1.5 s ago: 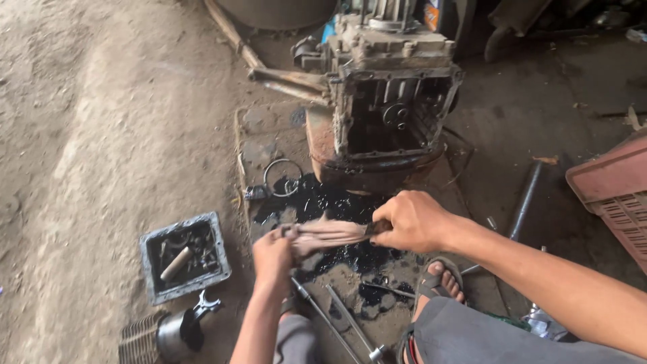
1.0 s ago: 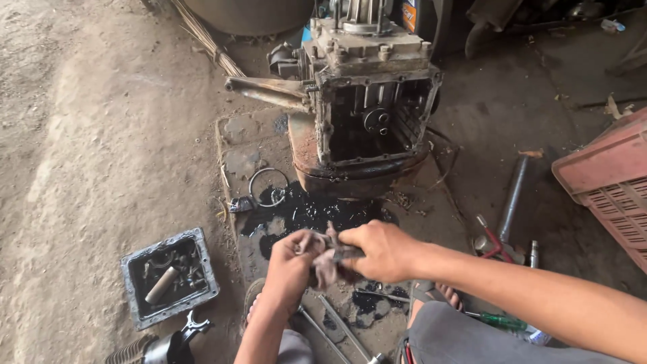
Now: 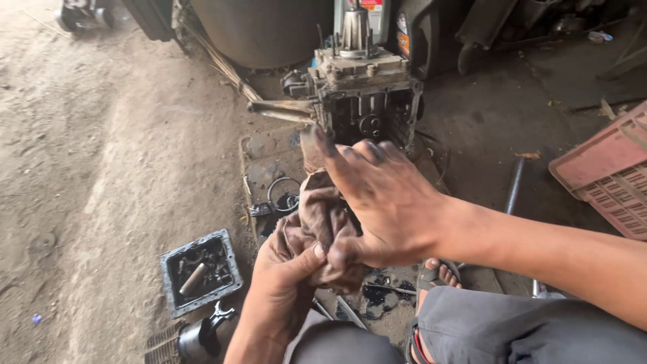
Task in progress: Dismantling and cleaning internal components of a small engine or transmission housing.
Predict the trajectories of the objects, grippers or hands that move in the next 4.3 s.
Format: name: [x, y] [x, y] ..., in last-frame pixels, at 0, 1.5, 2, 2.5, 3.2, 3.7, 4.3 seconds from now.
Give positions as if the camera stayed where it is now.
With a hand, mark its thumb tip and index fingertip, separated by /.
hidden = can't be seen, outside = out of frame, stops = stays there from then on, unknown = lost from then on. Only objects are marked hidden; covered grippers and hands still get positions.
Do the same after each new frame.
dirty pinkish cloth rag: [321, 231] outside outside [262, 316] [314, 284] [289, 289] [310, 272]
flat metal scraper blade: [312, 154] [332, 235] hidden hidden hidden hidden hidden
left hand: [323, 244]/[326, 210] outside/[75, 358] outside/[266, 359] [280, 297]/[266, 289] [285, 269]/[306, 265] [287, 268]/[295, 269] [314, 253]/[319, 260]
right hand: [335, 261]/[320, 127] [353, 246]/[356, 251] [322, 311]/[351, 275] [279, 295]/[323, 246] [335, 320]/[311, 282] [343, 350]/[342, 334] outside/[352, 351]

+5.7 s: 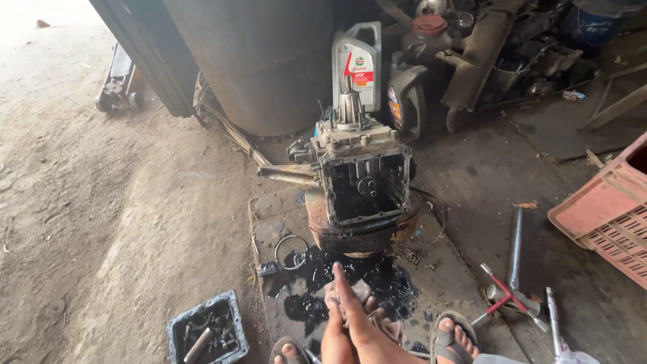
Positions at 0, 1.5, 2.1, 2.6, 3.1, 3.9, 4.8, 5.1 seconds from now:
dirty pinkish cloth rag: [362, 308] [299, 347] hidden hidden hidden hidden hidden hidden
flat metal scraper blade: hidden hidden hidden hidden hidden [396, 267] [426, 235] [441, 225]
grey metal engine housing: [362, 172] [362, 172] [362, 172] [362, 172] [362, 172] [362, 145] [383, 143] [396, 149]
left hand: [325, 298]/[344, 283] [294, 335]/[310, 337] unknown
right hand: [336, 323]/[339, 273] outside outside outside [422, 317]/[418, 316] [397, 276]/[399, 278] [431, 232]/[423, 244] [446, 232]/[437, 236]

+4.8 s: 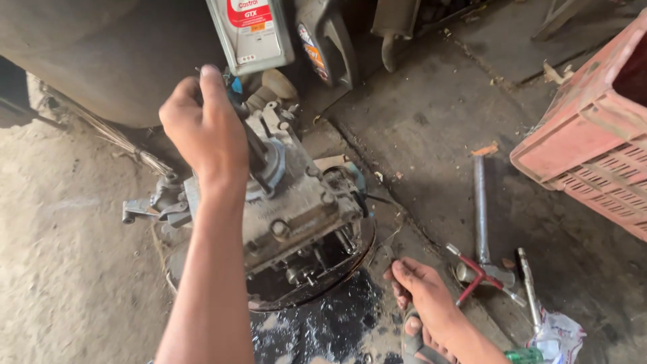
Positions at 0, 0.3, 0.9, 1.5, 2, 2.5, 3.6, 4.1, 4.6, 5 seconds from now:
flat metal scraper blade: [390, 269] [408, 257] [397, 230] [381, 205] [371, 210] [400, 199] [342, 237] [351, 234] [359, 241] [358, 263]
grey metal engine housing: [283, 210] [289, 233] [313, 243] [321, 224] [306, 231] [273, 255] [286, 260] [290, 263] [295, 261] [298, 263]
left hand: [204, 69]/[220, 106] [202, 121]/[225, 146] [216, 157]/[240, 181] [226, 149]/[253, 176] [229, 153]/[254, 190] [245, 113]/[262, 134] [285, 147]/[281, 142] [290, 146]/[284, 139] stops
right hand: [396, 266]/[389, 282] [416, 268]/[405, 274] [413, 230]/[410, 223] [407, 200]/[398, 204] [403, 199]/[389, 203] [432, 207]/[415, 203] [351, 247]/[346, 235] [367, 240]/[362, 225] [376, 239]/[365, 227] [371, 258]/[359, 250]

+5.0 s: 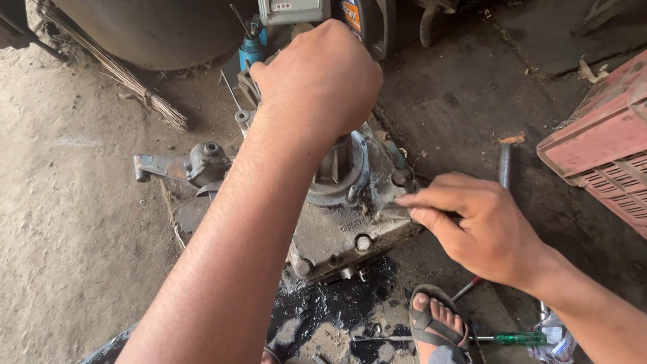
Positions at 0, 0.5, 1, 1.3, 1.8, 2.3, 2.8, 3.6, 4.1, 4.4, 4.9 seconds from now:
flat metal scraper blade: [397, 212] [397, 178] [384, 195] [392, 183] [366, 203] [363, 215] hidden hidden hidden hidden hidden
grey metal engine housing: [339, 202] [331, 185] [337, 181] [341, 182] [342, 186] [338, 197] [345, 188] [342, 188] [338, 191] [341, 189] [346, 196]
left hand: [347, 73]/[339, 65] [347, 52]/[334, 54] [332, 38]/[332, 43] [333, 47]/[331, 51] [331, 68]/[330, 56] [341, 61]/[334, 42] [349, 63]/[339, 51] [349, 55]/[332, 57] [360, 62]/[332, 59] [352, 63]/[335, 60] [363, 61]/[343, 61]
right hand: [414, 207]/[400, 199] [404, 192]/[400, 174] [394, 204]/[391, 179] [396, 206]/[391, 184] [384, 228]/[378, 193] [369, 239]/[370, 220] [345, 259]/[352, 254] [383, 243]/[380, 230] [363, 247]/[367, 249] [376, 241]/[375, 241] [370, 244]/[375, 243]

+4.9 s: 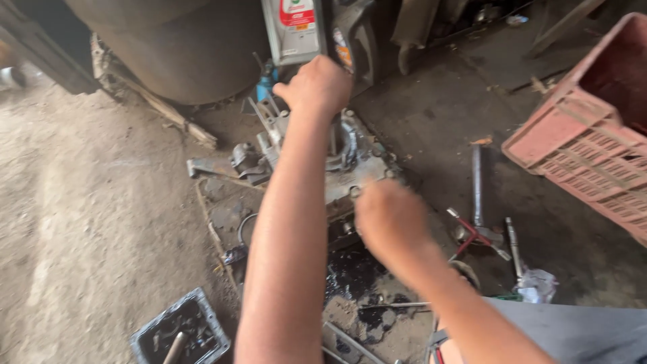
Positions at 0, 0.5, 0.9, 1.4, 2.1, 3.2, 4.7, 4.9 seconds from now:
flat metal scraper blade: hidden [371, 171] [366, 167] [351, 186] hidden [345, 182] hidden hidden
left hand: [341, 75]/[329, 77] [336, 74]/[331, 74] [333, 80]/[332, 76] [334, 77]/[332, 77] [339, 80]/[332, 77] [340, 79]/[334, 79] [347, 70]/[338, 73] [350, 69]/[342, 70]
right hand: [355, 201]/[359, 202] [365, 199]/[367, 197] [365, 196]/[365, 193] [354, 210]/[357, 201] [346, 207]/[348, 212] [344, 206]/[349, 195] [318, 222]/[322, 215] [339, 212]/[338, 204]

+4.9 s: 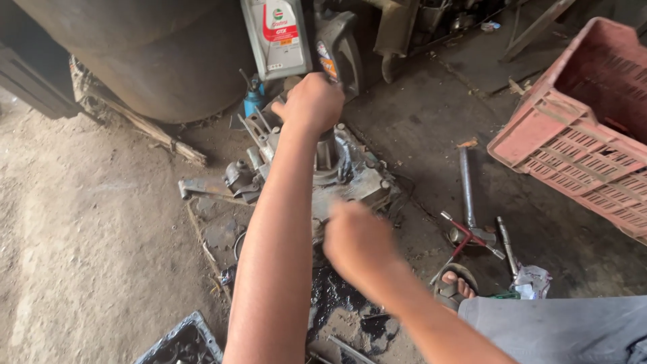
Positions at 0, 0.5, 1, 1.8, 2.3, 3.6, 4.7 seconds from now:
flat metal scraper blade: hidden [316, 197] [305, 181] [353, 197] [363, 183] hidden hidden
left hand: [338, 86]/[330, 87] [310, 63]/[305, 72] [187, 159]/[186, 171] [187, 179]/[184, 192] [186, 183]/[179, 200] [191, 199]/[188, 216] [192, 200]/[186, 216]
right hand: [335, 223]/[333, 215] [325, 217]/[322, 205] [319, 199]/[312, 187] [365, 202]/[359, 195] [361, 187]/[374, 201] [355, 190]/[365, 199] [383, 190]/[390, 199]

